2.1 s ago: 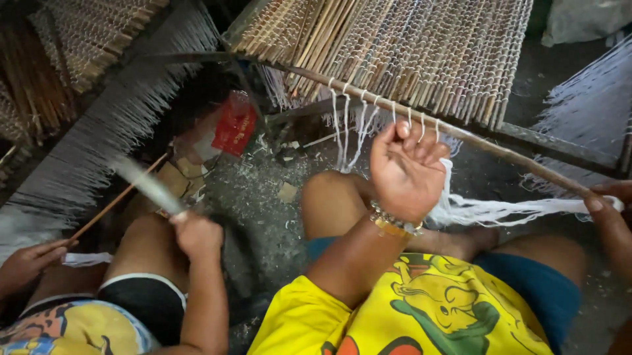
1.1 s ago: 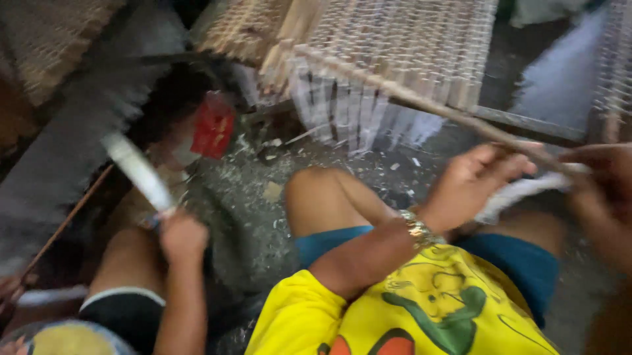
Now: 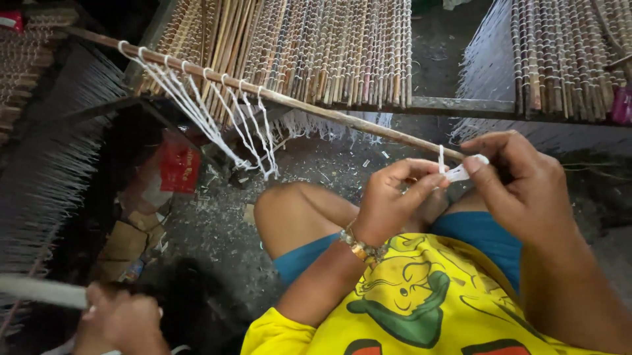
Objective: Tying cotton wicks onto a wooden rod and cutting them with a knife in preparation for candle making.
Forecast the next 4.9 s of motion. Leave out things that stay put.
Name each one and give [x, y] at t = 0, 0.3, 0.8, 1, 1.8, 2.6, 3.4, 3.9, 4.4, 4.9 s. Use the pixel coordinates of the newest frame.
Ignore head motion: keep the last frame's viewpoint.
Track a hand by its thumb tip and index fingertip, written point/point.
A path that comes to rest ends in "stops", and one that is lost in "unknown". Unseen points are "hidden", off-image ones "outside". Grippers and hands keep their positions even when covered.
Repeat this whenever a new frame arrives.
wooden rod with looped wicks: [267, 95] [267, 105] [251, 101] [253, 94] [257, 104] [268, 97] [336, 92] [374, 89] [301, 103] [290, 102]
bundle of white cotton wicks: [460, 172] [433, 184] [453, 174] [447, 178] [433, 174] [431, 167] [464, 169] [484, 170] [451, 173] [438, 178]
left hand: [435, 180]/[438, 169] [392, 160]/[397, 153] [436, 176]/[436, 168] [432, 177]/[438, 173] [410, 165]/[410, 158] [337, 135]/[349, 148] [312, 147]/[328, 167] [450, 162]/[458, 153] [422, 151]/[427, 156] [407, 149]/[416, 150]

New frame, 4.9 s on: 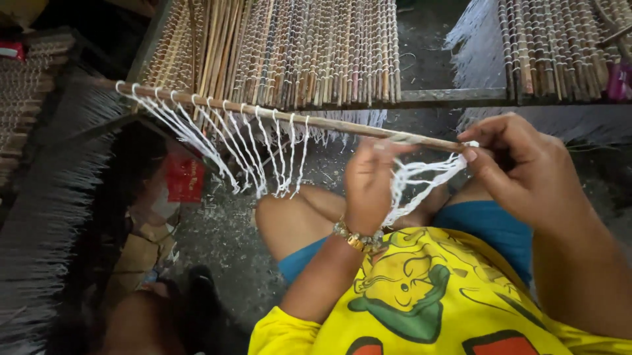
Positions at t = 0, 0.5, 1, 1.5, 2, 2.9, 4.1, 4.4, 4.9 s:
wooden rod with looped wicks: [276, 114] [262, 107] [254, 109] [251, 108] [243, 108] [261, 121] [260, 107] [284, 111] [351, 34]
bundle of white cotton wicks: [427, 177] [428, 175] [436, 162] [437, 167] [432, 167] [435, 167] [415, 164] [422, 159] [471, 147]
left hand: [393, 151]/[403, 152] [433, 169]/[431, 162] [435, 174]/[428, 164] [425, 169]/[425, 162] [410, 160]/[415, 151] [397, 166]/[400, 151] [322, 142]/[331, 146] [326, 139]/[332, 142] [344, 195]/[348, 201]
right hand: [467, 158]/[466, 143] [462, 158]/[456, 143] [468, 153]/[452, 144] [457, 158]/[452, 145] [457, 157]/[457, 149] [469, 155]/[460, 135] [454, 160]/[452, 145] [460, 150]/[460, 137] [539, 79]/[535, 70]

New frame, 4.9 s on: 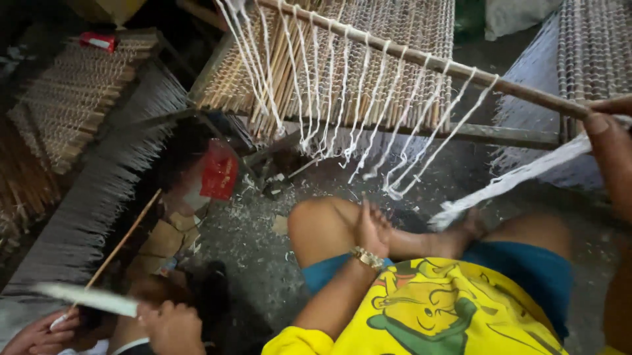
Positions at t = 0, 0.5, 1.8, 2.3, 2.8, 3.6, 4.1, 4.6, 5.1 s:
wooden rod with looped wicks: [405, 53] [322, 105] [316, 93] [316, 100] [319, 130] [297, 140] [292, 118] stops
bundle of white cotton wicks: [513, 177] [512, 181] [479, 195] [471, 188] [471, 200] hidden hidden hidden hidden
left hand: [370, 208]/[373, 214] [496, 197]/[494, 183] [494, 208]/[487, 178] [456, 178]/[464, 170] [427, 166]/[435, 156] [410, 179]/[417, 168] [461, 199]/[465, 179] [447, 192]/[451, 184] [450, 191]/[453, 175]
right hand: [597, 118]/[593, 109] [539, 176]/[524, 161] [524, 181]/[517, 165] [517, 188]/[513, 162] [549, 208]/[552, 195] [603, 217]/[612, 217] [493, 186]/[486, 169] [505, 190]/[488, 163] [508, 189]/[491, 170]

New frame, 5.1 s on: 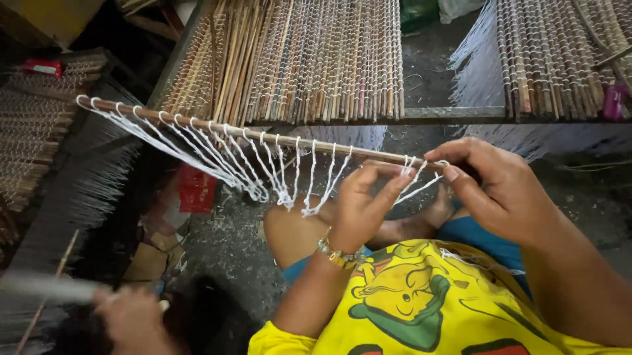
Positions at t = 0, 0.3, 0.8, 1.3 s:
wooden rod with looped wicks: [242, 132] [252, 136] [259, 127] [378, 14]
left hand: [402, 183]/[403, 167] [376, 172]/[385, 167] [363, 167]/[371, 180] [373, 214]/[376, 221]
right hand: [451, 174]/[433, 158] [453, 175]/[434, 161] [451, 177]/[431, 157] [585, 82]/[574, 49]

